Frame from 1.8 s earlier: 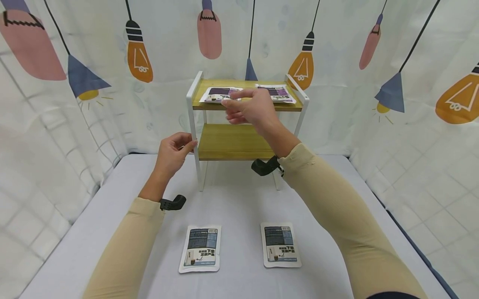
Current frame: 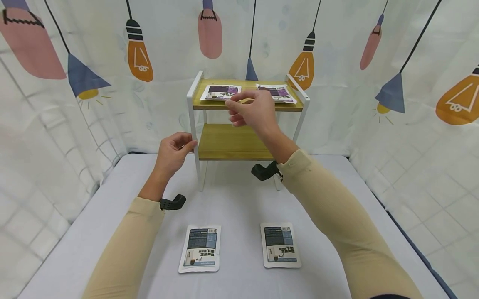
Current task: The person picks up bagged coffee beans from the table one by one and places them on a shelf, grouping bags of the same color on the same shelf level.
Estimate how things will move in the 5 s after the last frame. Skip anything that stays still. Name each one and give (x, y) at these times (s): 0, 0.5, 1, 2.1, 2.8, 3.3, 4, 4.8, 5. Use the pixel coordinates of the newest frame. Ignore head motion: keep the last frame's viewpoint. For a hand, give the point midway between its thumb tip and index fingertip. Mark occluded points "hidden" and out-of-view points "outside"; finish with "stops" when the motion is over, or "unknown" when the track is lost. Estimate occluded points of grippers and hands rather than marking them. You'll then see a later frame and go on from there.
right hand: (219, 100) (223, 112) (231, 142) (257, 198) (270, 218) (275, 225) (277, 236) (272, 242) (271, 242)

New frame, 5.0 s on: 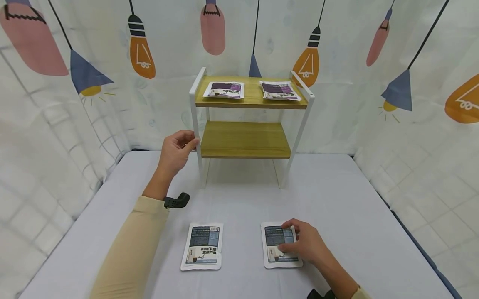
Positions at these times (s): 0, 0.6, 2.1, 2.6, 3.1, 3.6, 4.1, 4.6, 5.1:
blue and white coffee bag: (281, 244) (281, 244) (280, 244) (278, 242) (277, 240) (274, 233) (272, 219) (269, 206) (270, 192)
right hand: (274, 241) (274, 241) (272, 241) (271, 241) (269, 238) (268, 230) (266, 216) (265, 202) (266, 188)

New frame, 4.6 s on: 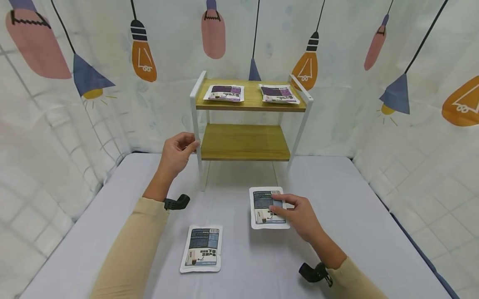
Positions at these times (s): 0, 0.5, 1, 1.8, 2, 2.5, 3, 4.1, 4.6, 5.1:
blue and white coffee bag: (269, 208) (269, 194) (270, 181) (270, 168) (270, 166) (270, 164) stops
right hand: (264, 204) (265, 190) (266, 177) (268, 164) (268, 162) (269, 159) (270, 159) (268, 167) stops

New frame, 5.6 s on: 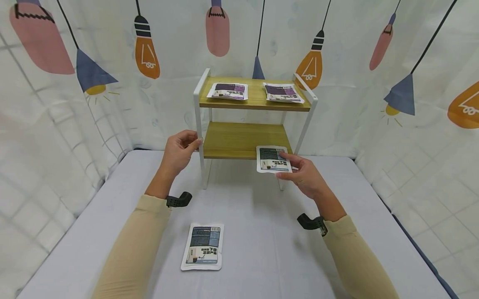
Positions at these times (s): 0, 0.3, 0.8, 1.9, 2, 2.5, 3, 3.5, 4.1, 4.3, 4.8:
blue and white coffee bag: (274, 159) (273, 158) (273, 156) (272, 152) (272, 151) (271, 149) (270, 147) stops
right hand: (272, 165) (272, 164) (272, 162) (271, 159) (271, 159) (270, 157) (269, 155) stops

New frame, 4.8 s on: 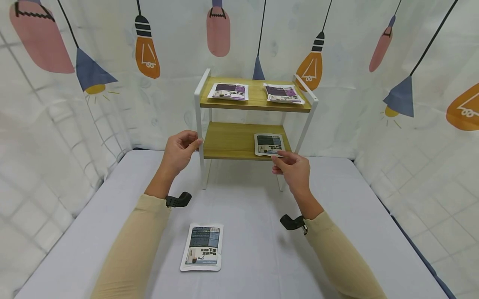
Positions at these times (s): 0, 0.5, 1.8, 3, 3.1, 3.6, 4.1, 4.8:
right hand: (267, 155) (263, 161) (226, 220) (207, 238) (206, 238) (199, 240) (196, 244) (196, 244)

